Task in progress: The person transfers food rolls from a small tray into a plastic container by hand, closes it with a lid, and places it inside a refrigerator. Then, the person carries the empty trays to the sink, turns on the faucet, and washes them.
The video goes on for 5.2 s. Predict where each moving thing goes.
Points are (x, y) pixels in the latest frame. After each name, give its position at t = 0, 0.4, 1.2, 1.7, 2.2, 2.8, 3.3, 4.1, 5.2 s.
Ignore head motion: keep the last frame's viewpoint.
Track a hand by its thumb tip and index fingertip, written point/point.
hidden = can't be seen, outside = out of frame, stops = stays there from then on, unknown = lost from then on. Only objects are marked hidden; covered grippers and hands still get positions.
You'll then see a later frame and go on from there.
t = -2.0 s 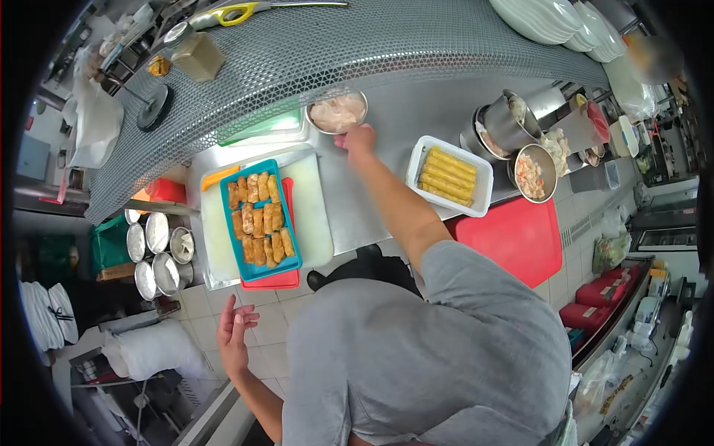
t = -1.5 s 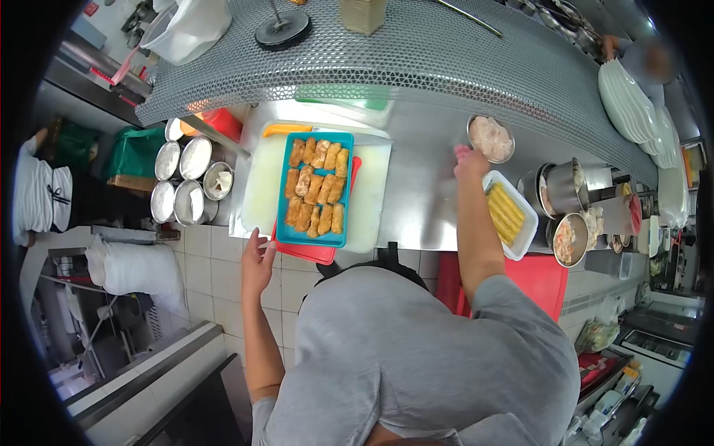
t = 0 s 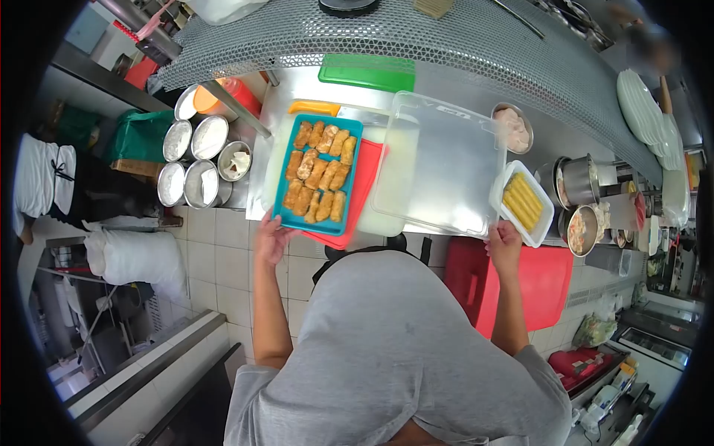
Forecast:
clear plastic container: (440, 165) (427, 176) (433, 180) (429, 177) (427, 175) (398, 155) (416, 199) (408, 178) (405, 173)
teal tray: (319, 174) (293, 180) stops
golden food roll: (292, 194) (292, 194) (292, 194) (292, 194) (292, 194) (292, 194) (292, 194) (292, 194) (277, 207)
pair of golden food rolls: (308, 204) (308, 204) (308, 204) (308, 204) (308, 204) (308, 204) (308, 204) (308, 204) (295, 213)
left hand: (279, 215)/(282, 204) (263, 228)/(263, 214) (266, 222)/(263, 210) (257, 218)/(242, 202) (245, 233)/(231, 218) (263, 227)/(251, 207) (342, 201)/(340, 177) (271, 244)/(254, 225) (266, 273)/(258, 261)
right hand: (493, 226)/(491, 231) (475, 233)/(474, 237) (476, 230)/(474, 234) (451, 220)/(457, 212) (412, 201)/(421, 197) (416, 227)/(416, 222) (484, 176)/(478, 176) (406, 164)/(398, 150) (293, 213)/(276, 208)

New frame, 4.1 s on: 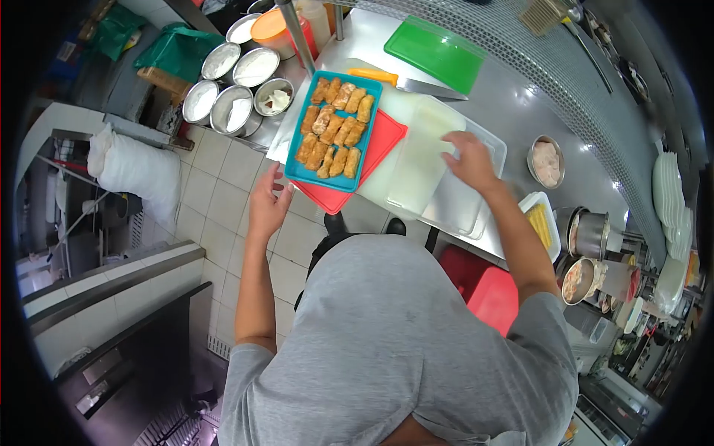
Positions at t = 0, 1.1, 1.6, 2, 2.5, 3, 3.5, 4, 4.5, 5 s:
golden food roll: (307, 148) (301, 155) (334, 144) (366, 134) (421, 194) (431, 192) (399, 193) (394, 188) stops
pair of golden food rolls: (321, 159) (314, 166) (346, 148) (378, 132) (430, 178) (472, 189) (415, 185) (463, 191) (414, 191) hidden
left hand: (289, 187)/(279, 163) (272, 216)/(267, 202) (292, 221)/(301, 156) (378, 388)/(437, 345) (394, 198)/(399, 167) (389, 197)/(397, 174) (390, 204)/(398, 172) (385, 205)/(399, 169) (382, 207)/(393, 174) (309, 133)/(314, 100)
right hand: (449, 156)/(446, 140) (322, 165)/(305, 154) (315, 170)/(305, 156) (363, 145)/(378, 123) (418, 179)/(428, 183) (462, 191)/(471, 194) (409, 181)/(412, 182) (454, 189)/(458, 191) (421, 196)/(428, 189) (344, 140)/(355, 123)

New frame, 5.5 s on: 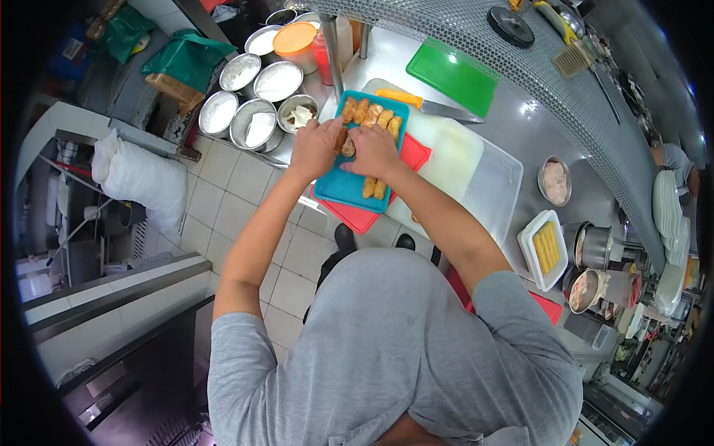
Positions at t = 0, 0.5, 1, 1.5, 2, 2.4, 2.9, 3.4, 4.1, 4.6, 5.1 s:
golden food roll: (338, 137) (339, 137) (340, 147) (444, 192) (447, 216) (450, 218) stops
pale speckled food roll: (349, 144) (352, 146) (466, 188) (474, 222) (464, 225) stops
bunch of three golden food rolls: (377, 154) (377, 154) (377, 154) (377, 154) (377, 154) (377, 154) (374, 152) (368, 143) (494, 220) (489, 235) (496, 236)
left hand: (330, 152)/(341, 116) (336, 145)/(348, 119) (340, 153)/(351, 130) (445, 205)/(459, 181) (455, 218)/(462, 197) (374, 154)/(364, 131) (364, 151)/(354, 134) (365, 149)/(353, 127) (486, 223)/(484, 207) (409, 168)/(409, 147) (383, 194)/(388, 167)
right hand: (346, 167)/(355, 135) (350, 164)/(359, 136) (461, 205)/(475, 179) (473, 236)/(484, 211) (473, 231)/(479, 210) (402, 168)/(409, 157) (382, 167)/(385, 155) (370, 157)/(380, 146) (490, 236)/(492, 219) (498, 230)/(502, 220) (408, 222)/(411, 210)

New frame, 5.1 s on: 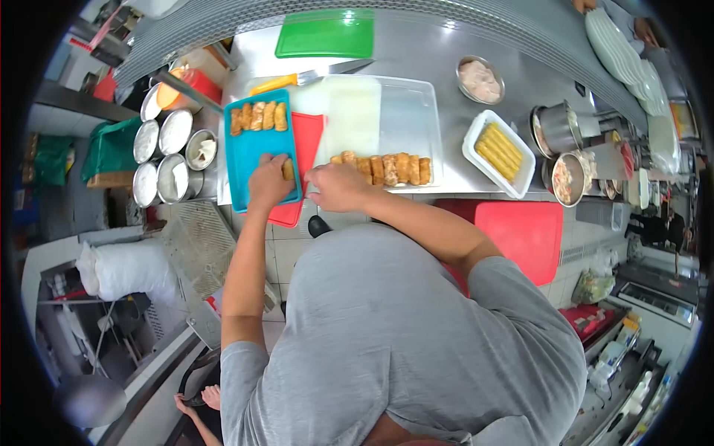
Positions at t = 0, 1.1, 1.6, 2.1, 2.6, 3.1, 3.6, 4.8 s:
golden food roll: (277, 172) (221, 170) (257, 97) (339, 127) (332, 141) stops
golden food roll: (288, 169) (270, 167) (268, 174) (435, 171) stops
golden food roll: (280, 117) (280, 117) (280, 117) (280, 117) (282, 117) (284, 117) (286, 117) (343, 131)
bunch of four golden food rolls: (252, 117) (252, 117) (252, 117) (252, 117) (252, 117) (259, 118) (265, 121) (277, 128)
left hand: (291, 181)/(284, 155) (222, 165)/(206, 141) (264, 100)/(254, 72) (341, 128)/(342, 108) (301, 113)/(298, 97) (244, 129)/(238, 112) (254, 131)/(247, 109) (258, 138)/(258, 118)
right hand: (314, 197)/(314, 185) (277, 177)/(276, 178) (272, 182)/(267, 171) (435, 163)/(434, 156) (383, 136)/(385, 125) (281, 126)/(277, 111) (280, 131)/(281, 114) (337, 129)/(339, 110)

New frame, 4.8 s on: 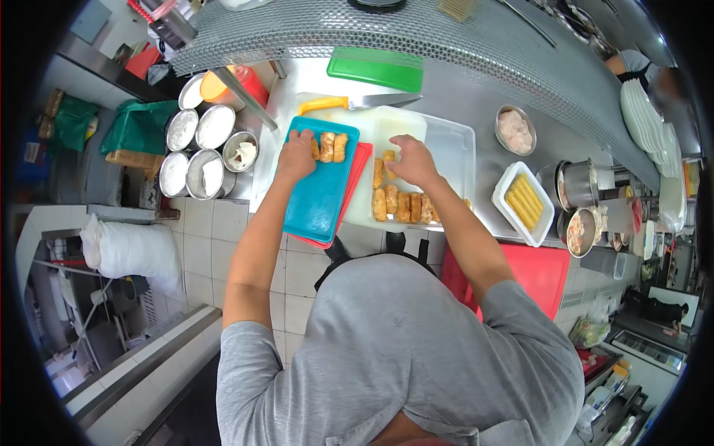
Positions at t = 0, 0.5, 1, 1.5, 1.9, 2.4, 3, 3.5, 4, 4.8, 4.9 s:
green plastic lid: (375, 69) (375, 69) (375, 69) (375, 69) (375, 69) (375, 69) (375, 69) (363, 78) (334, 80) (397, 93) (409, 111)
bunch of four golden food rolls: (322, 147) (322, 147) (332, 135) (429, 172) (425, 171) stops
left hand: (306, 155)/(309, 135) (317, 162)/(313, 136) (332, 147)/(332, 113) (417, 179)/(426, 159) (410, 173)/(417, 146) (282, 213)/(274, 198) (266, 224)/(251, 217) (258, 266)/(250, 263) (257, 273)/(250, 269) (294, 167)/(291, 153) (321, 146)/(319, 132)
right hand: (387, 162)/(390, 143) (337, 161)/(336, 145) (333, 158)/(341, 129) (439, 186)/(439, 157) (443, 183)/(442, 154) (359, 206)/(356, 186) (422, 85)/(431, 86) (405, 83)/(407, 82) (379, 79)/(385, 80) (461, 116)/(457, 117) (472, 146)/(468, 149)

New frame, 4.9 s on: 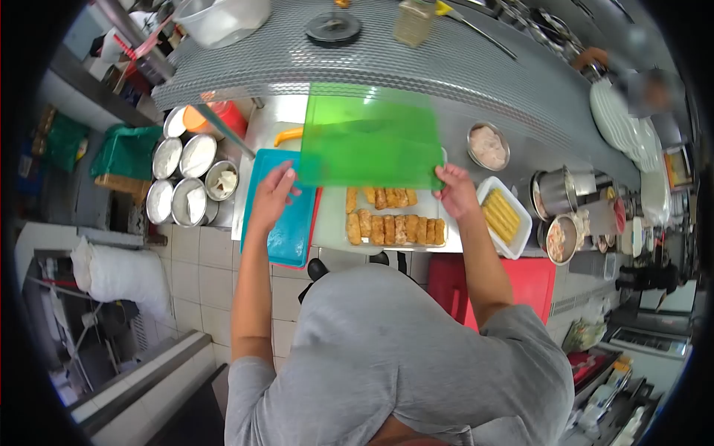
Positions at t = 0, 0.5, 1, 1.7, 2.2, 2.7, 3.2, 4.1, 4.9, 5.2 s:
clear plastic container: (396, 209) (396, 209) (396, 209) (396, 209) (396, 209) (398, 195) (396, 198) (461, 366) (511, 431) (546, 419)
green plastic lid: (371, 138) (422, 218) (387, 186) (407, 194) (406, 195) (410, 194) (409, 198) (476, 401) outside (562, 427)
left hand: (292, 176)/(291, 162) (322, 202)/(337, 178) (313, 192)/(310, 199) (351, 178)/(349, 163) (350, 184)/(348, 170) (364, 221)/(359, 220) (355, 217)/(356, 216) (406, 373)/(422, 355) (508, 434)/(511, 424) (550, 416)/(552, 409)
right hand: (439, 167)/(435, 169) (506, 216)/(494, 220) (450, 203)/(443, 198) (456, 189)/(455, 182) (454, 200)/(452, 193) (451, 212)/(448, 221) (445, 218)/(442, 228) (495, 419)/(485, 407) (545, 440)/(534, 442) (573, 423)/(561, 428)

